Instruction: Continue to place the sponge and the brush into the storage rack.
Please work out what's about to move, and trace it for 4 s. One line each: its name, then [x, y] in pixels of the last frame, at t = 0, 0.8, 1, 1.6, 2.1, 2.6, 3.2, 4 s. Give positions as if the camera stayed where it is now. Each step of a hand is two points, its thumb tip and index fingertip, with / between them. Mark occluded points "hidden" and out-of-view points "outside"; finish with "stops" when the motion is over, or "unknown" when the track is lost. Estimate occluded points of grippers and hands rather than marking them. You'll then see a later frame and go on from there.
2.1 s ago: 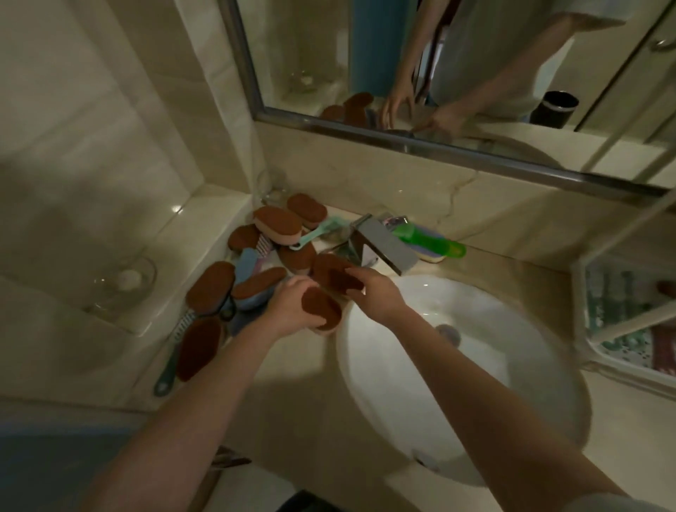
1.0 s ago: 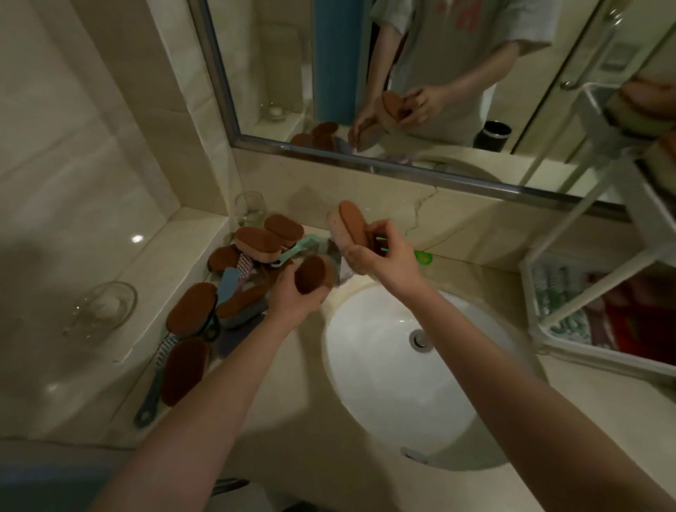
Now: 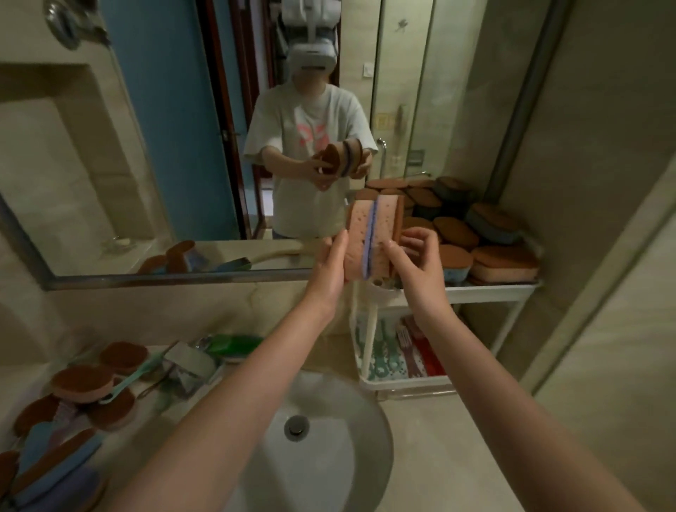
pink sponge with brown top: [359, 240] [405, 204] [409, 208] [430, 219] stops
pink sponge with brown top: [388, 236] [482, 203] [458, 212] [460, 217] stops
blue sponge with brown top: [55, 467] [55, 467] [55, 467] [55, 467] [55, 467] [55, 467] [55, 467] [44, 478]
left hand: [345, 231]/[360, 233] [413, 201]/[388, 195] [421, 201]/[392, 200] [455, 214]/[411, 206] [436, 193]/[409, 207] [254, 266]/[255, 273] outside outside
right hand: [387, 240]/[401, 233] [476, 214]/[492, 195] [451, 221]/[467, 205] [471, 222]/[471, 215] [454, 225]/[455, 215] [280, 293]/[286, 285] [56, 446]/[63, 433] [65, 481]/[50, 454]

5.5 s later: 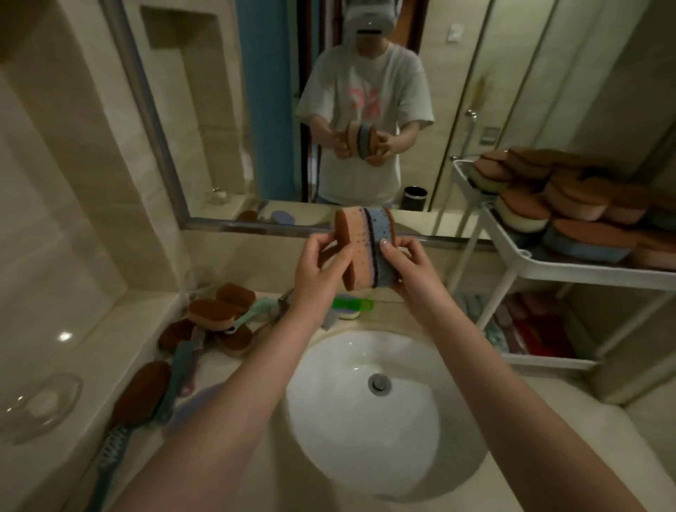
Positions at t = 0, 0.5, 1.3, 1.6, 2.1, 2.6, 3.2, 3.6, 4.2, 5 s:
pink sponge with brown top and dark base: [355, 248] [517, 203] [533, 192] [542, 189] [533, 193] stops
blue sponge with brown top: [382, 247] [550, 210] [652, 194] [656, 194] [674, 222] [658, 230] outside stops
blue sponge with brown top: [143, 394] [143, 394] [143, 394] [143, 394] [143, 394] [143, 394] [143, 394] [143, 394] [147, 388] [161, 380]
pink sponge with purple and brown faces: [195, 408] [195, 408] [195, 408] [195, 408] [195, 408] [195, 408] [195, 408] [198, 408] [203, 409] [225, 367]
left hand: [353, 245]/[343, 238] [526, 220]/[503, 193] [574, 182]/[520, 175] [579, 176]/[537, 164] [600, 224]/[588, 237] [625, 224]/[600, 234] [443, 252]/[439, 255] [260, 312]/[260, 312] [137, 401]/[122, 386] [169, 391]/[134, 373]
right hand: [379, 243]/[384, 247] [555, 211]/[556, 212] outside outside outside outside/[673, 218] [497, 269]/[488, 259] [333, 320]/[325, 313] [218, 419]/[216, 370] [221, 386]/[229, 348]

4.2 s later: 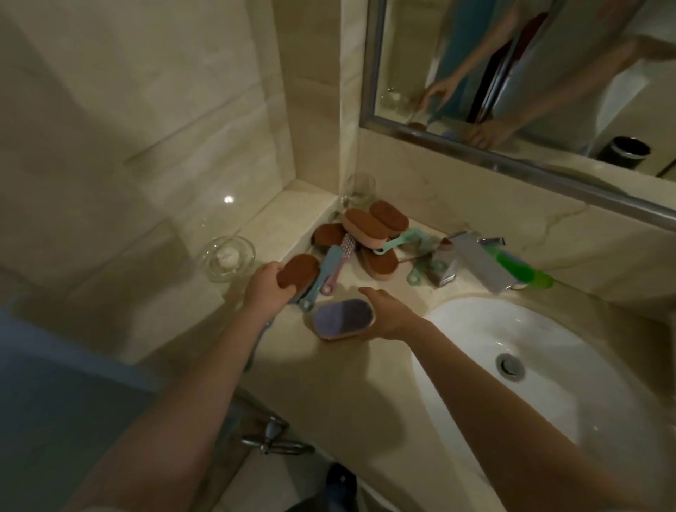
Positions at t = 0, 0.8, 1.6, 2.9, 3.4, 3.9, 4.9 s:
blue sponge with brown top: [298, 276] [307, 270] [429, 218] outside outside outside hidden
pink sponge with purple and brown faces: [343, 318] [374, 290] [480, 250] outside outside outside outside
left hand: [294, 287]/[283, 268] [316, 287]/[291, 259] [433, 229]/[407, 198] outside outside outside outside
right hand: [355, 333]/[360, 286] [365, 305]/[379, 271] [470, 245]/[503, 227] outside outside outside outside

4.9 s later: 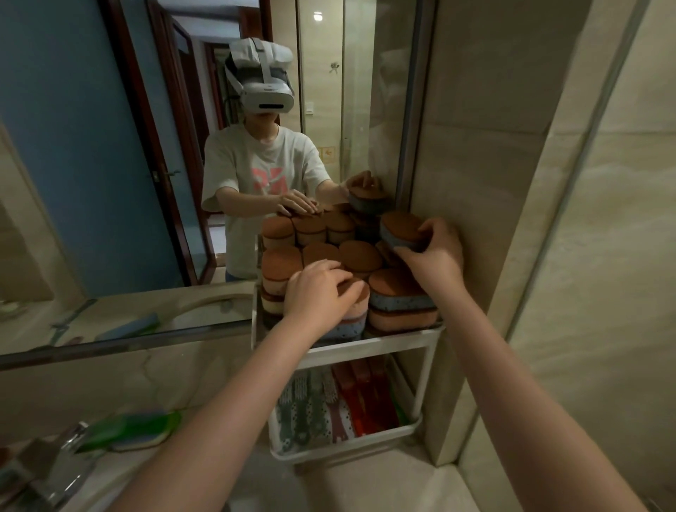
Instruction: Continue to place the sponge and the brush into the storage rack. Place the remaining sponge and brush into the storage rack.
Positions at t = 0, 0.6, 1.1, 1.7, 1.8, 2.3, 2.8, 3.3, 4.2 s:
blue sponge with brown top: [405, 232] [399, 244] stops
left hand: [360, 277]/[352, 267] [349, 270]/[339, 265] [157, 323]/[163, 321] outside outside outside outside outside outside
right hand: [396, 244]/[419, 228] [387, 261]/[409, 238] [190, 340]/[209, 315] outside outside outside outside outside outside

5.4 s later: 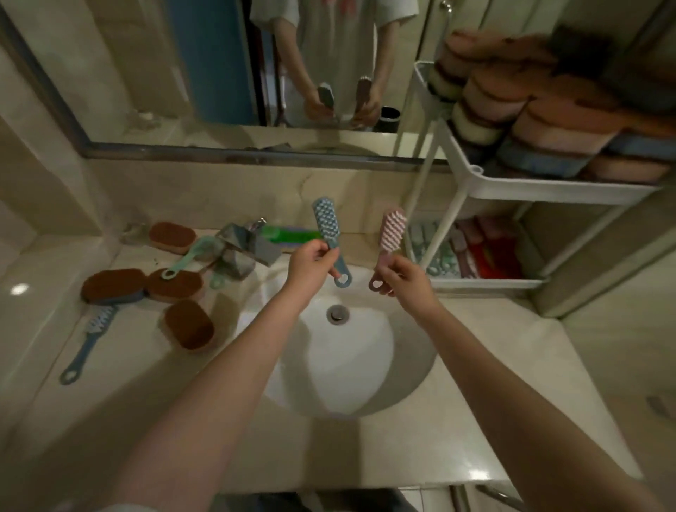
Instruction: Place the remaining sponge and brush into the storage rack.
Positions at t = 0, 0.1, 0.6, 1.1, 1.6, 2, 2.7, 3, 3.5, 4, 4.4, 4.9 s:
teal scrub brush: [332, 241] [358, 244] [398, 246] [395, 259] [477, 249] [460, 239] [435, 249] stops
pink scrub brush: [387, 248] [419, 251] [453, 241] [428, 255] hidden hidden [419, 241] stops
pink sponge with brown top: [189, 324] [189, 324] [189, 324] [189, 324] [189, 324] [189, 324] [189, 324] [189, 324] [187, 311] [192, 315] [243, 293] [321, 294]
bright green scrub brush: [293, 235] [293, 235] [293, 235] [293, 235] [293, 235] [293, 235] [293, 235] [293, 235] [293, 235] [294, 234] [311, 228] [369, 238]
left hand: [336, 250]/[334, 257] [360, 253]/[358, 260] [397, 255]/[400, 259] [395, 271]/[399, 273] [475, 263]/[477, 267] [458, 266]/[456, 270] [433, 255]/[423, 239] [348, 274]/[350, 272] [216, 298]/[185, 302] [220, 311]/[165, 304] [265, 302]/[221, 280] [338, 294]/[298, 273]
right hand: [382, 267]/[379, 273] [410, 269]/[408, 278] [451, 254]/[445, 255] [431, 264]/[426, 267] [484, 279]/[484, 276] [465, 267]/[474, 268] [451, 264]/[445, 258] [410, 274]/[409, 277] [318, 236]/[325, 237] [313, 235]/[320, 239] [341, 231]/[341, 236] [406, 260]/[408, 264]

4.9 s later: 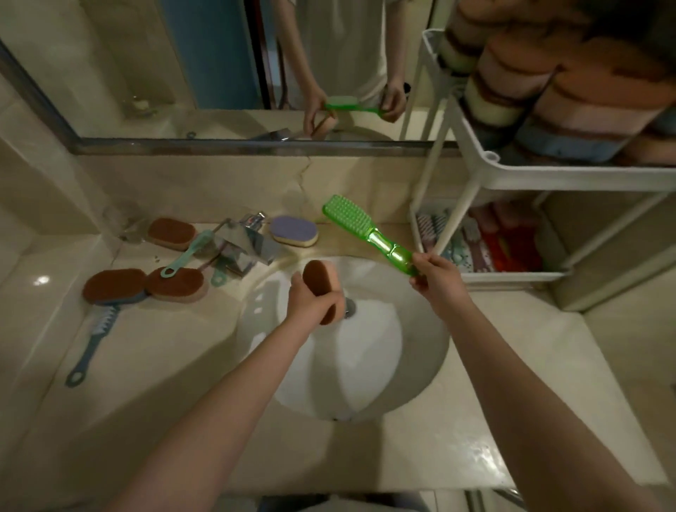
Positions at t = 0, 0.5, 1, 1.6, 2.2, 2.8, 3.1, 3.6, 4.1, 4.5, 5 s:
pink sponge with brown top: [323, 290] [408, 281] [458, 286] [470, 266] [478, 267] [624, 187] [668, 81] outside [634, 35] [639, 37] [639, 37]
bright green scrub brush: [371, 234] [469, 275] [515, 270] [499, 234] [500, 235] [498, 240] stops
left hand: [340, 293]/[299, 270] [428, 289]/[395, 256] [478, 300]/[454, 257] [495, 277]/[466, 241] [503, 281]/[473, 243] [671, 196]/[624, 130] outside [607, 101]/[577, 59] [603, 106]/[574, 61] [532, 58]/[509, 45] [237, 193]/[231, 185]
right hand: [412, 256]/[415, 261] [506, 314]/[503, 313] [551, 310]/[551, 310] [523, 258]/[519, 266] [523, 243]/[520, 247] outside outside outside [653, 31]/outside [581, 68]/[597, 62] [279, 210]/[280, 204]

